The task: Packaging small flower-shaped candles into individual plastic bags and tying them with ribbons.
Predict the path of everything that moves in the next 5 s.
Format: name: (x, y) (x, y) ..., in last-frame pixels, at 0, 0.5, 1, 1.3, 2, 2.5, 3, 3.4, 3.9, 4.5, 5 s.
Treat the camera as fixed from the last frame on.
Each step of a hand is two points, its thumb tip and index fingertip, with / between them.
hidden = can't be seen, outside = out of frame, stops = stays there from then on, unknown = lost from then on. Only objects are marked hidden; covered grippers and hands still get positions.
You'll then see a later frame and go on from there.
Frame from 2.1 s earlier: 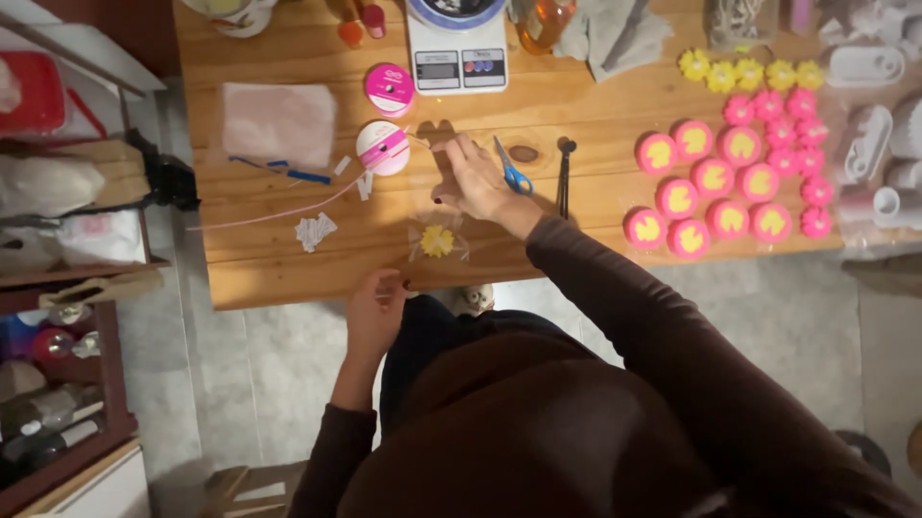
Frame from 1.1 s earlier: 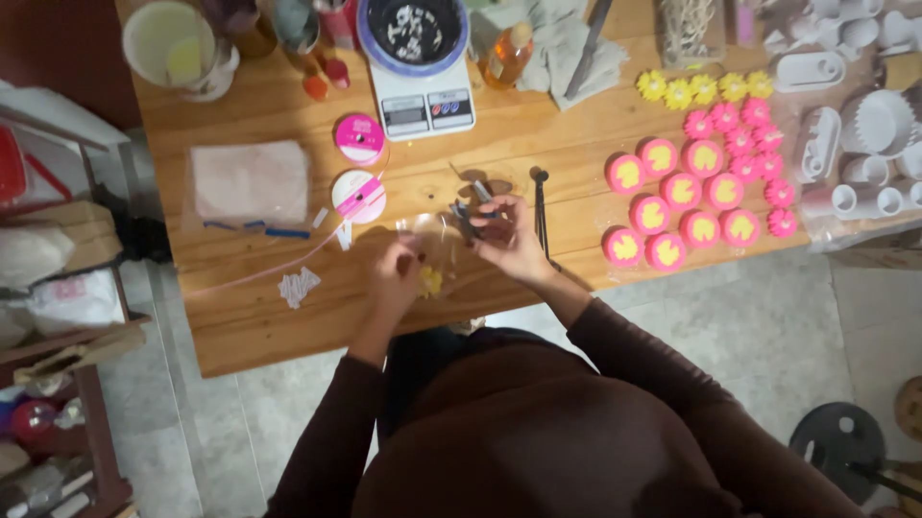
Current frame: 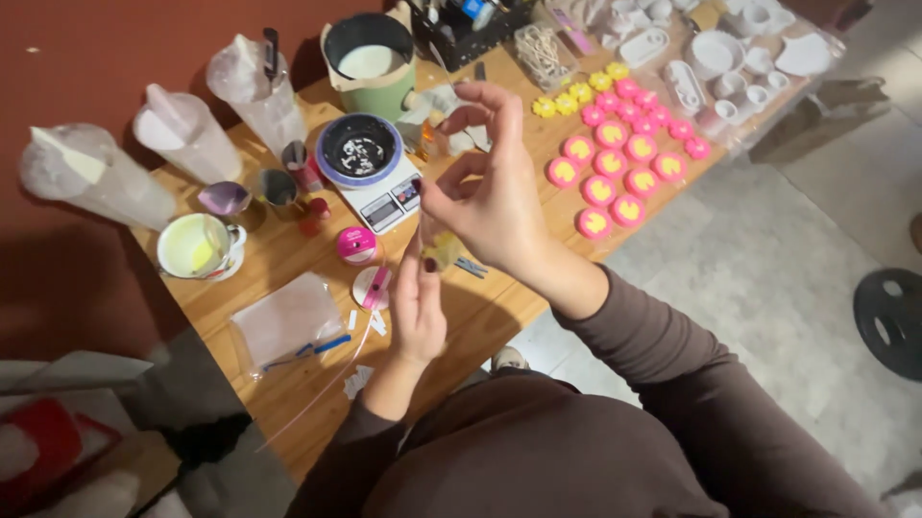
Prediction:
yellow flower candle in clear plastic bag: (442, 252) (450, 297) (452, 307) (461, 312) (460, 305) (439, 280) (442, 335) (444, 338) (448, 334) stops
left hand: (432, 268)/(420, 225) (412, 274)/(452, 261) (414, 283)/(447, 268) (427, 289)/(454, 271) (465, 330)/(454, 262) (431, 303)/(423, 249) (431, 333)/(419, 306) (424, 331)/(432, 327) (425, 332)/(422, 320) (322, 371)/(318, 365) (368, 315)/(354, 319)
right hand: (425, 187)/(465, 93) (490, 295)/(485, 282) (464, 302)/(465, 290) (460, 299)/(465, 283) (461, 314)/(492, 263) (448, 294)/(435, 268) (448, 307)/(432, 314) (457, 316)/(452, 324) (463, 320)/(460, 317) (515, 282)/(512, 276) (522, 311)/(518, 303)

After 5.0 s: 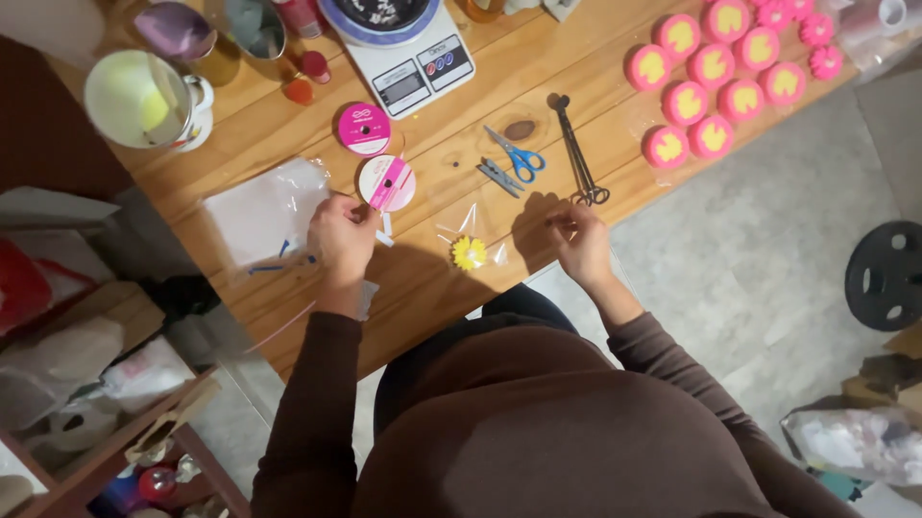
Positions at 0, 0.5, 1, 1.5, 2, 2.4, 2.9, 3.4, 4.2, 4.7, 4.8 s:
white ribbon spool with pink stripe: (388, 183) (388, 183) (401, 194) (402, 192) (410, 185) stops
yellow ribbon piece: hidden hidden hidden hidden (425, 185) (462, 213) (440, 271) (422, 289) (400, 239) (405, 269) (407, 273)
black wick trimmer: (575, 150) (575, 150) (575, 150) (575, 150) (575, 150) (575, 150) (575, 150) (588, 138) (592, 151) (532, 214) (512, 239)
left hand: (374, 205)/(357, 208) (358, 177)/(351, 179) (361, 195)/(357, 176) (370, 185)/(370, 172) (412, 183)/(411, 179) (424, 244)/(427, 229) (422, 236)/(414, 231) (409, 227)/(410, 218) (409, 248)/(404, 212) (401, 237)/(410, 228) (401, 243)/(411, 223)
right hand: (555, 228)/(552, 219) (552, 229)/(548, 218) (443, 239)/(438, 184) (412, 222)/(405, 158) (428, 192)/(434, 164) (472, 195)/(449, 193) (471, 258)/(471, 250) (598, 176)/(600, 169) (609, 195)/(612, 179) (584, 232)/(575, 225) (558, 248)/(548, 247)

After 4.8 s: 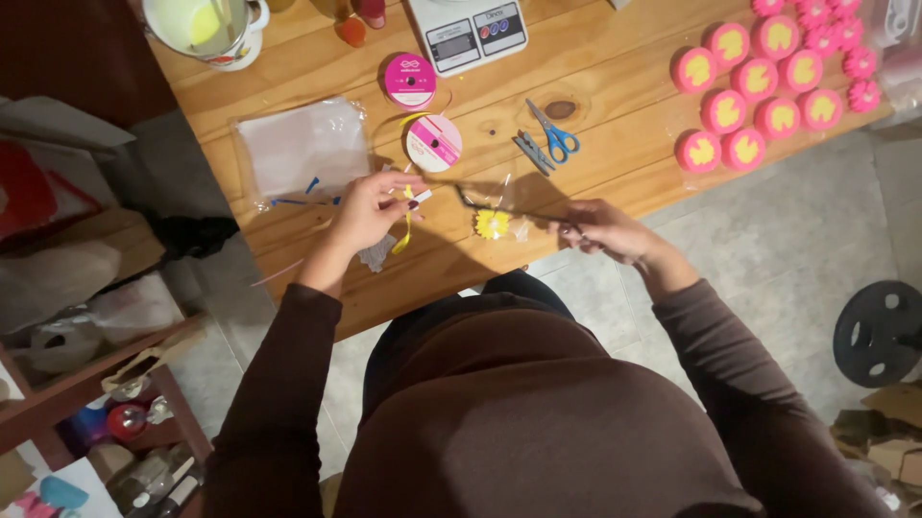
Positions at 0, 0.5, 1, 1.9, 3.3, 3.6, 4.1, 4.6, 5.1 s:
yellow flower candle in clear plastic bag: (491, 223) (491, 223) (491, 223) (491, 223) (518, 211) (520, 212) (511, 220) (507, 208) (461, 219)
yellow ribbon piece: (406, 235) (398, 243) (400, 244) (458, 264) (602, 161) stops
black wick trimmer: (519, 213) (466, 222) (469, 225) (609, 142) stops
left hand: (406, 201)/(420, 182) (402, 222)/(427, 186) (406, 223)/(430, 186) (456, 221)/(446, 181) (506, 194)/(505, 189) (516, 197)/(513, 190) (518, 203)/(513, 197) (498, 189)/(491, 180) (464, 200)/(462, 193)
right hand: (563, 229)/(553, 227) (519, 230)/(506, 231) (518, 239)/(514, 239) (589, 196)/(611, 177) (529, 201)/(524, 195) (524, 197)/(517, 192) (526, 194)/(521, 191) (530, 189)/(521, 166) (476, 199)/(473, 186)

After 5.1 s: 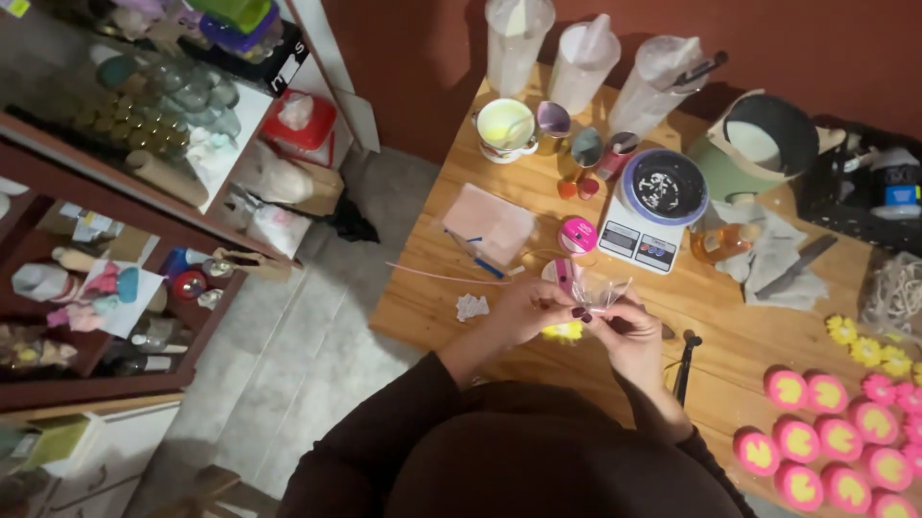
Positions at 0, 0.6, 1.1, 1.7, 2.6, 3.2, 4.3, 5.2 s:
yellow flower candle in clear plastic bag: (565, 325) (583, 365) (599, 338) (614, 333) (613, 354) (567, 362) (573, 364) (580, 355)
gray-blue clothespin: (628, 342) (628, 342) (628, 342) (628, 342) (628, 342) (628, 342) (571, 365) (579, 353)
left hand: (576, 315)/(577, 311) (598, 356)/(615, 340) (612, 338)/(613, 325) (615, 322)/(621, 313) (608, 325)/(616, 316) (574, 346)/(575, 346) (578, 350)/(578, 352) (577, 340)/(579, 334)
right hand: (586, 320)/(592, 309) (612, 356)/(593, 341) (628, 322)/(624, 297) (628, 330)/(632, 321) (624, 339)/(623, 333) (573, 359)/(575, 355) (605, 379)/(603, 378) (610, 376)/(605, 371)

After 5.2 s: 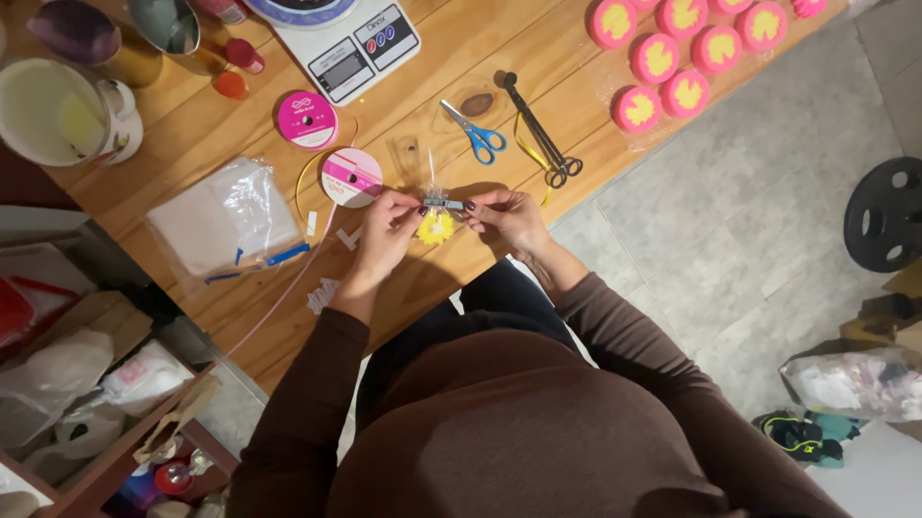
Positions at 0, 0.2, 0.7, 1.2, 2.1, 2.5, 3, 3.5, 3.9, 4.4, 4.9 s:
yellow flower candle in clear plastic bag: (435, 226) (438, 229) (433, 226) (446, 246) (439, 231) (444, 224) (442, 230) (447, 226) stops
gray-blue clothespin: (442, 203) (440, 206) (441, 204) (453, 236) (450, 205) (447, 202) (438, 200) (455, 196) stops
yellow ribbon piece: (529, 151) (529, 151) (529, 151) (508, 143) (464, 219) (454, 215) (445, 220) (447, 213) (448, 211) stops
left hand: (421, 212)/(416, 204) (425, 216)/(424, 210) (424, 213)/(408, 187) (434, 241)/(439, 223) (429, 212)/(434, 201) (433, 208)/(427, 208) (436, 217)/(437, 208) (436, 213)/(440, 207) (443, 207)/(445, 201) (449, 206)/(445, 180) (443, 200)/(443, 192)
right hand: (475, 206)/(469, 204) (470, 206)/(465, 206) (473, 204)/(474, 195) (525, 159)/(522, 159) (477, 221)/(474, 228) (468, 222)/(471, 215) (458, 223)/(458, 218) (471, 226)/(467, 219) (463, 202)/(461, 194) (459, 190)/(460, 185) (456, 206)/(455, 194)

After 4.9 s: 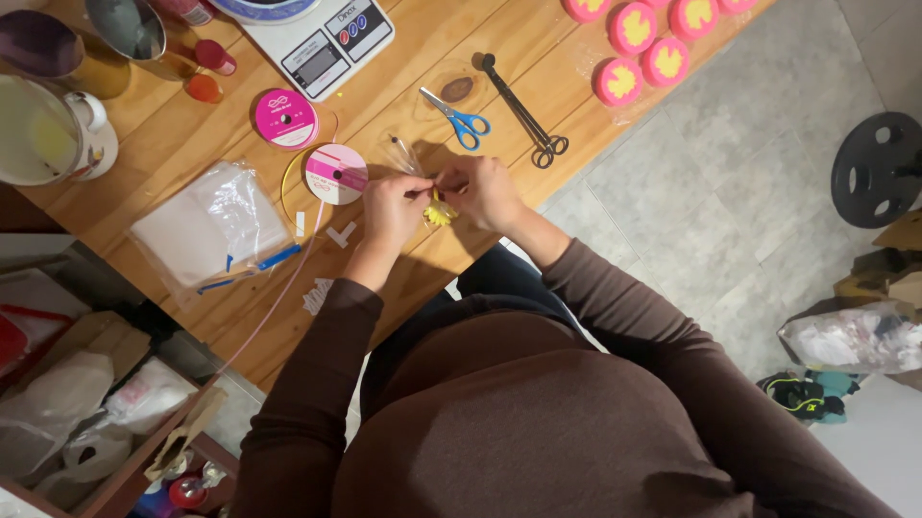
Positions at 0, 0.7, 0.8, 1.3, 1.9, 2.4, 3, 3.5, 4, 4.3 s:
yellow ribbon piece: (435, 194) (425, 202) (427, 202) (436, 200) (439, 195) (437, 195) (436, 185) (427, 188) (417, 182) (430, 183)
left hand: (430, 189)/(429, 181) (430, 200)/(425, 194) (432, 203)/(427, 196) (440, 212)/(430, 197) (433, 199)/(434, 189) (430, 193)/(431, 183) (435, 191)/(418, 173) (409, 186)/(410, 178) (384, 182)/(385, 173) (399, 185)/(388, 164)
right hand: (443, 194)/(442, 182) (447, 200)/(452, 211) (445, 198)/(448, 209) (443, 197)/(446, 202) (445, 192)/(446, 200) (440, 196)/(441, 201) (441, 192)/(435, 192) (441, 188)/(445, 196) (458, 188)/(469, 194) (462, 176)/(473, 157)

